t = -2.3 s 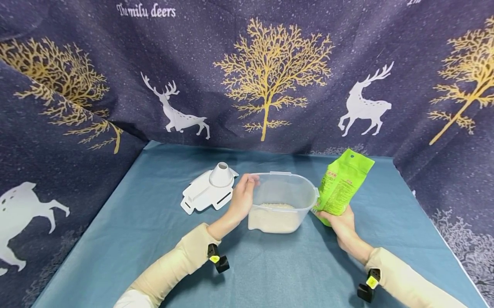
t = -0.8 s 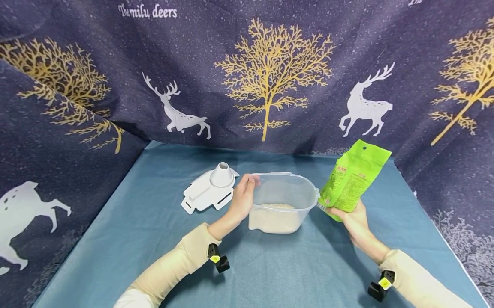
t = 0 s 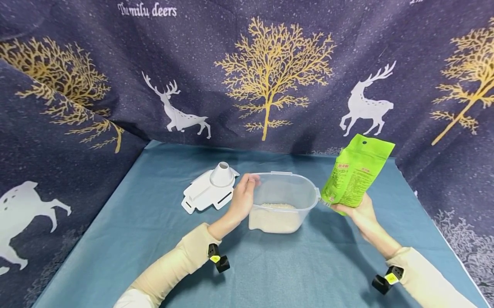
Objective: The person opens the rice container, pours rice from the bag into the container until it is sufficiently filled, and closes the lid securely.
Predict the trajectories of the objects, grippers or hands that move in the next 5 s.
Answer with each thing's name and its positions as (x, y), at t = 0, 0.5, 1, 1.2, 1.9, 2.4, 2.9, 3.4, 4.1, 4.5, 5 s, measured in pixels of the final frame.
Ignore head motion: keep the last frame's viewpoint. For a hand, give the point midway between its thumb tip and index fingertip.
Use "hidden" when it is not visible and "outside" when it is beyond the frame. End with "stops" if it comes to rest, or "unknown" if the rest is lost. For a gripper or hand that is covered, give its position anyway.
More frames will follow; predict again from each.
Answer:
green rice bag: (356, 174) (353, 173) (347, 176) (344, 176) (337, 173) (332, 173) (328, 173) (325, 175) (319, 179) stops

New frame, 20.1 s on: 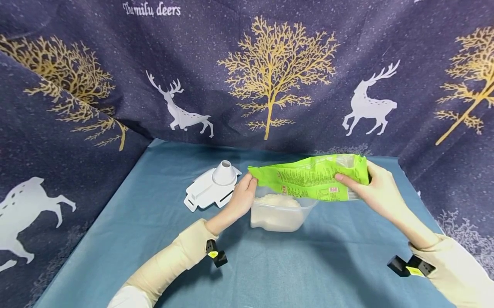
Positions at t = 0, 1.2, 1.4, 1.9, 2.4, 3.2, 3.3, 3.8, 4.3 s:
green rice bag: (312, 178) (314, 169) (314, 168) (315, 167) (315, 170) (314, 167) (314, 166) (318, 169) (320, 176)
right hand: (340, 173) (352, 155) (356, 151) (364, 148) (361, 154) (352, 152) (350, 151) (347, 159) (356, 162)

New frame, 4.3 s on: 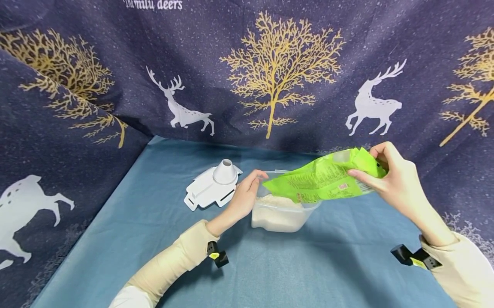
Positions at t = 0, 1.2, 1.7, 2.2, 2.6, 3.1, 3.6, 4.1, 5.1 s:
green rice bag: (324, 177) (317, 184) (343, 197) (370, 179) (360, 175) (358, 184) (340, 198) stops
right hand: (361, 164) (349, 191) (339, 212) (355, 199) (358, 193) (348, 200) (346, 217) (350, 209) (332, 182)

